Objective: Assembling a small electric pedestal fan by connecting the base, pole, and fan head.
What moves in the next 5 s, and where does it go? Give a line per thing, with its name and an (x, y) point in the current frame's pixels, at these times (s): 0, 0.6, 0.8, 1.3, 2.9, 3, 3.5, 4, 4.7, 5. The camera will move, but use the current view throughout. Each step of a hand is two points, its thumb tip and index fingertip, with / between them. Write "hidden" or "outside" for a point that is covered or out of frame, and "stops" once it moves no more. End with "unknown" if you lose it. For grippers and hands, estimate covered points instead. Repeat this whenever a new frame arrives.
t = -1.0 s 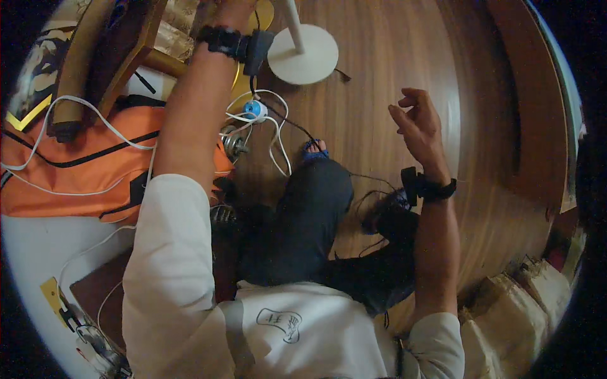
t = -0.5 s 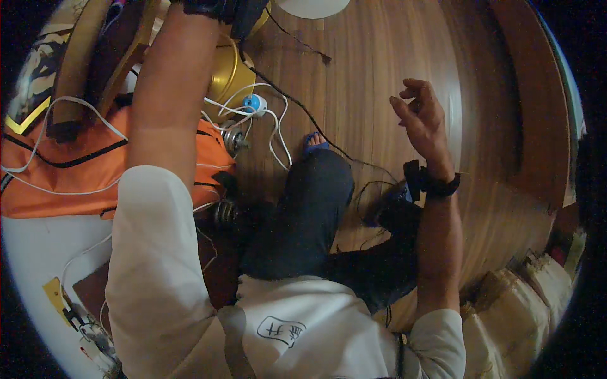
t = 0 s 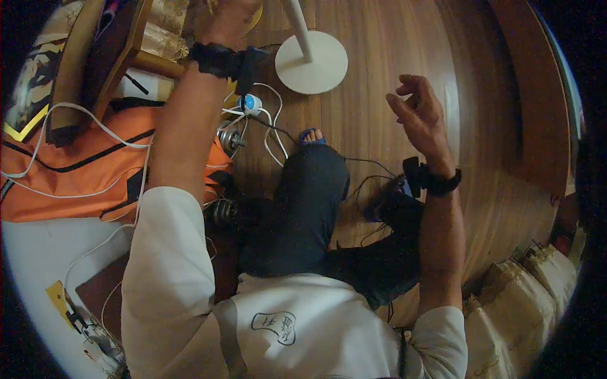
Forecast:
white pedestal fan: (308, 53) (343, 78) (336, 75) (286, 51) (275, 52) stops
blue and white corded lint remover: (250, 104) (250, 104) (250, 104) (250, 104) (250, 104) (250, 104) (252, 96) (265, 93) (447, 32) (511, 113)
left hand: outside (367, 12)/outside (364, 12)/outside outside (285, 80)/(274, 78) (275, 96)/(260, 93) (262, 110)/(243, 101) (273, 103)/(256, 99) (439, 80)/(427, 21) (492, 148)/(489, 62)
right hand: (390, 97)/(402, 81) (392, 97)/(402, 81) (393, 99)/(404, 82) (399, 103)/(408, 87) (397, 117)/(403, 99) (396, 119)/(402, 99) (407, 137)/(410, 121) (408, 135)/(411, 120) (413, 121)/(426, 81) (450, 104)/(448, 88)

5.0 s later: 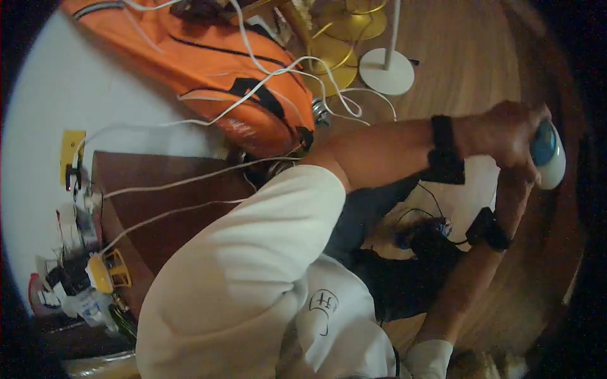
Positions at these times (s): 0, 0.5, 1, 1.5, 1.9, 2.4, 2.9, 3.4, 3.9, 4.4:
blue and white corded lint remover: (547, 154) (578, 175) hidden (568, 163) (493, 114) (520, 131) (496, 153) (511, 148) (509, 164) (535, 153)
left hand: (530, 185)/(541, 123) (481, 169)/(471, 125) (387, 132)/(387, 126) (382, 104)/(379, 111) (434, 142)/(428, 137) (479, 120)/(479, 123) (468, 130)/(462, 121) (269, 38)/(310, 52) (179, 44)/(242, 38) outside/(354, 7)
right hand: (507, 156)/(509, 145) (550, 148)/(563, 145) unknown

